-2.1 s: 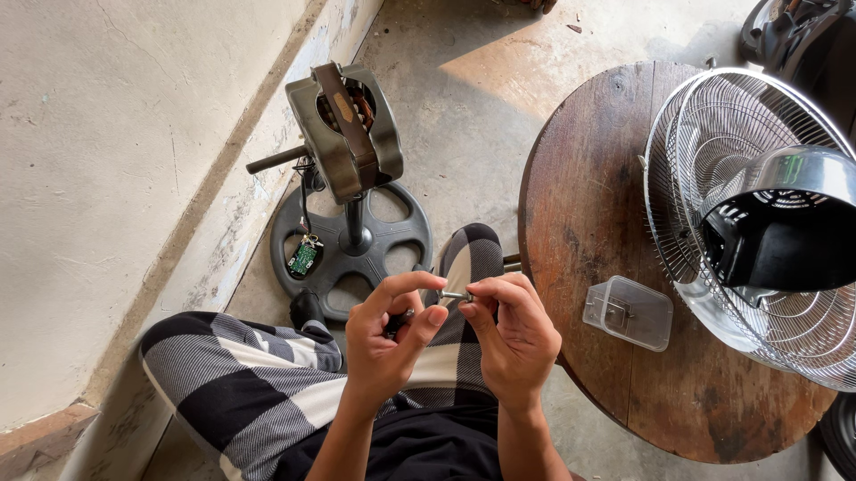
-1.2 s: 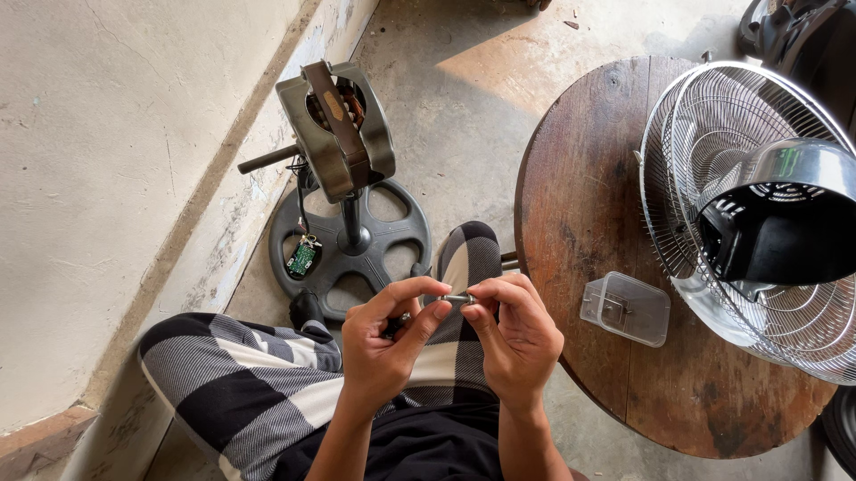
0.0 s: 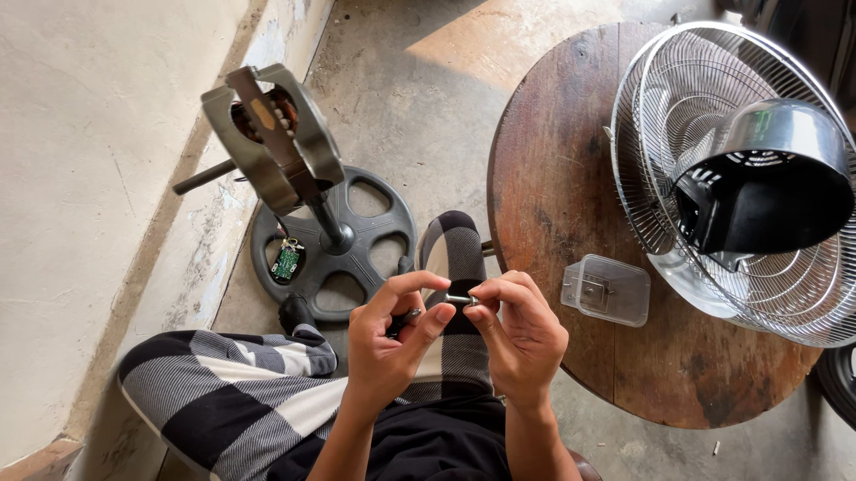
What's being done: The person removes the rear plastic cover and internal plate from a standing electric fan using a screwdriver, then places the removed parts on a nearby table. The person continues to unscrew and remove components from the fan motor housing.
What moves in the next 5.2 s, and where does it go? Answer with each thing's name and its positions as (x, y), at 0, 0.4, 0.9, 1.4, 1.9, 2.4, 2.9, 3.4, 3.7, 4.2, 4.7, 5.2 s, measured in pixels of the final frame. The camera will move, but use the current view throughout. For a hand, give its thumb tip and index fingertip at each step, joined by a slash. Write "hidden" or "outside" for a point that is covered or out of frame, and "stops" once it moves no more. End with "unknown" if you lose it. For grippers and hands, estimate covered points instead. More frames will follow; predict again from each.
small silver screw: (460, 299) (527, 311) (621, 325) (623, 283) (583, 230) (564, 212) (564, 199) hidden hidden hidden hidden hidden
black-handled screwdriver: (403, 321) (468, 326) (578, 327) (573, 293) (540, 246) (523, 241) (502, 250) (394, 277) (240, 280) (125, 242) (155, 252) (214, 265)
clear plastic container: (606, 290) (606, 290) (606, 290) (597, 277) (563, 228) (554, 224) stops
metal fan motor with shaft: (273, 136) (273, 136) (273, 136) (273, 136) (273, 136) (273, 136) (273, 136) (273, 136) (273, 136) (272, 148) (269, 137) (292, 138)
left hand: (450, 309)/(441, 284) (511, 318)/(510, 300) (613, 332)/(614, 313) (573, 301)/(582, 277) (543, 251)/(548, 228) (541, 248)/(539, 220) (529, 255)/(520, 226) (422, 274)/(411, 263) (276, 261)/(273, 257) (160, 210)/(138, 190) (185, 227)/(172, 210) (244, 242)/(236, 228)
right hand: (469, 308)/(477, 288) (529, 319)/(543, 302) (627, 334)/(638, 322) (626, 292)/(636, 284) (584, 239)/(596, 227) (563, 222)/(574, 211) (574, 225)/(579, 210) (476, 264)/(478, 244) (374, 294)/(371, 265) (283, 284)/(284, 239) (293, 270)/(293, 231) (330, 223)/(321, 190)

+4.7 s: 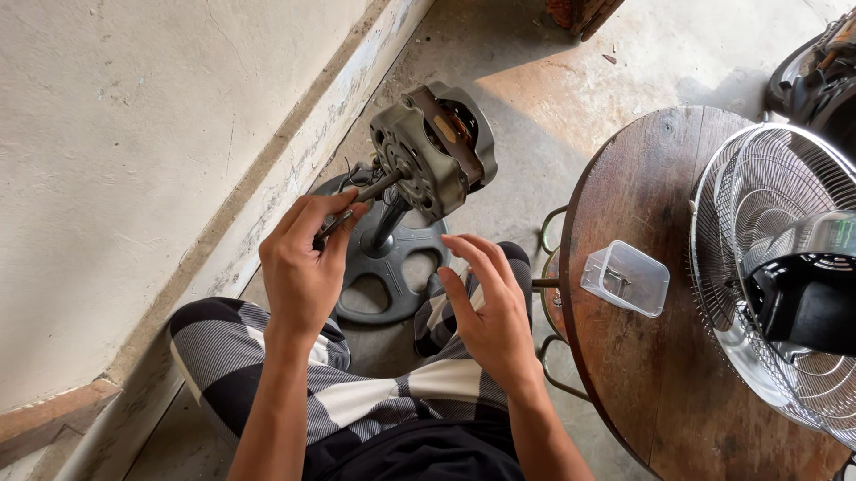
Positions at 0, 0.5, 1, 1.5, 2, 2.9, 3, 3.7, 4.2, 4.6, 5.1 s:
black-handled screwdriver: (330, 228) (349, 248) (408, 234) (400, 226) (392, 220) (381, 222) (380, 215) (384, 219) (373, 218) (368, 221) (368, 225)
left hand: (359, 213)/(354, 196) (384, 235)/(371, 220) (406, 243)/(410, 226) (400, 236)/(399, 227) (401, 222)/(391, 223) (394, 234)/(380, 211) (388, 229)/(379, 210) (396, 232)/(381, 216) (395, 228)/(379, 220) (377, 234)/(362, 204) (372, 231)/(356, 230)
right hand: (441, 272)/(447, 238) (459, 235)/(458, 205) (458, 214)/(449, 201) (452, 212)/(447, 207) (452, 211)/(445, 206) (454, 206)/(445, 202) (454, 206)/(447, 203) (451, 205)/(448, 197) stops

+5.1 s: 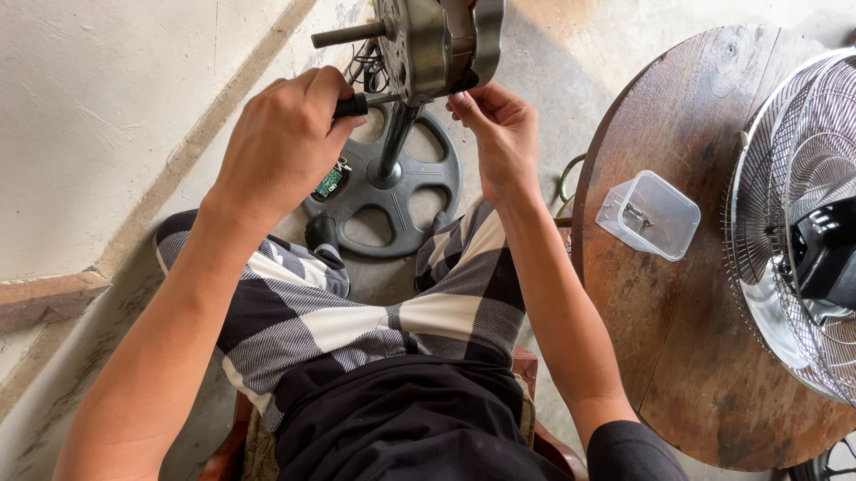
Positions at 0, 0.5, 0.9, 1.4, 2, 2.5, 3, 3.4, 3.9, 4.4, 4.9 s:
left hand: (358, 115)/(338, 109) (364, 119)/(343, 109) (371, 119)/(349, 112) (364, 113)/(346, 99) (366, 114)/(350, 101) (370, 114)/(358, 101) (366, 116)/(344, 94) (369, 119)/(346, 100) (374, 120)/(347, 103) (369, 122)/(349, 88) (370, 125)/(348, 107)

